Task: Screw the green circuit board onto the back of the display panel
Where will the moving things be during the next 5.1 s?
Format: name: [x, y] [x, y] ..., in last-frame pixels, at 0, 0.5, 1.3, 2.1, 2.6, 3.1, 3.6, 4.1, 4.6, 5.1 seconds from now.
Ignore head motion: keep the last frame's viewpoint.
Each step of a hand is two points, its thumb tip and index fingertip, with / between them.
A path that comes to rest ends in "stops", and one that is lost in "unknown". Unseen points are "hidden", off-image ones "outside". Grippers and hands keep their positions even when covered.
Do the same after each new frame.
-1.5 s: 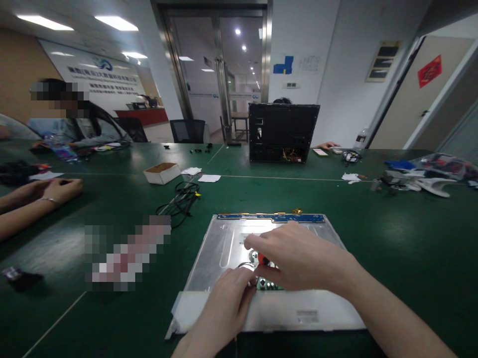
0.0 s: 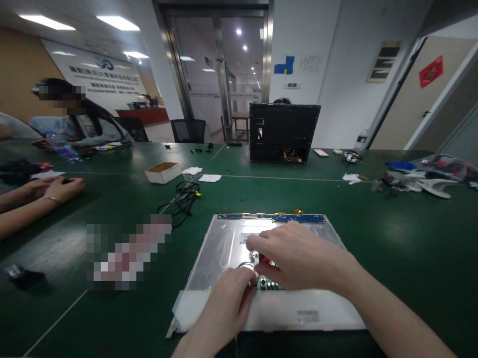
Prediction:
right hand: [262, 266]/[257, 258] [265, 267]/[257, 260] [266, 269]/[258, 262] [269, 274]/[259, 265] [263, 270]/[258, 261] [263, 268]/[257, 261] [261, 267]/[258, 258] [257, 268]/[257, 255] [261, 272]/[255, 260] [260, 268]/[257, 259]

